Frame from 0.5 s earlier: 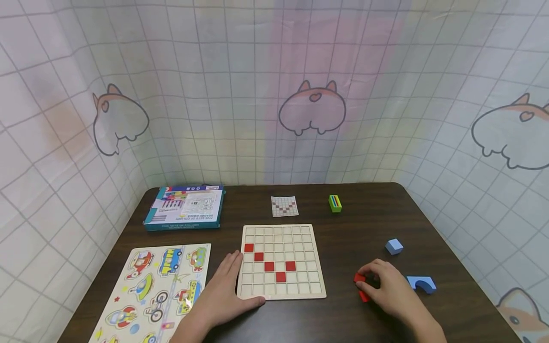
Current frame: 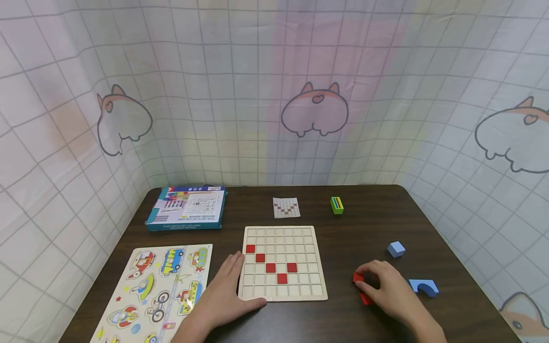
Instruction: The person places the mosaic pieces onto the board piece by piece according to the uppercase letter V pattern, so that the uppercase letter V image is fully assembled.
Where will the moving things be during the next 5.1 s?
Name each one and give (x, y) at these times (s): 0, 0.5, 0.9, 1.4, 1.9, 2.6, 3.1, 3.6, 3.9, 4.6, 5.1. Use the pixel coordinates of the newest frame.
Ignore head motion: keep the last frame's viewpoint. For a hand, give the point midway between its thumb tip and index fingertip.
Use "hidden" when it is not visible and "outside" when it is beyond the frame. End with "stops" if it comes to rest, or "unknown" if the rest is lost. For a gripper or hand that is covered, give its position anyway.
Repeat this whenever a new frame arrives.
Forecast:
red square mosaic tile: (358, 278) (342, 273) (329, 267) (310, 258) (303, 256) stops
right hand: (351, 275) (336, 270) (323, 263) (306, 255) (299, 253) (298, 253) (305, 253) (322, 261) (334, 269) (350, 287) (355, 294)

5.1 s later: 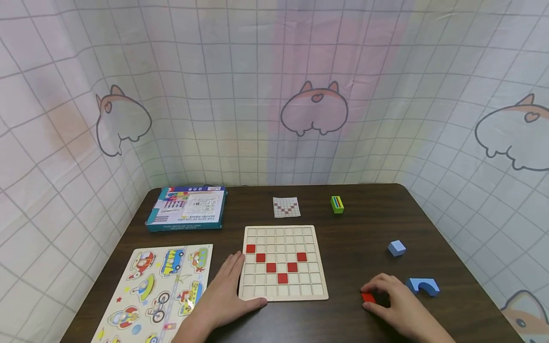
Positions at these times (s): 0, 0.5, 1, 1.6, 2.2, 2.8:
red square mosaic tile: (368, 298) (368, 298) (357, 284) (341, 264) (329, 254) (317, 247)
right hand: (356, 293) (356, 293) (347, 280) (332, 261) (321, 252) (310, 246)

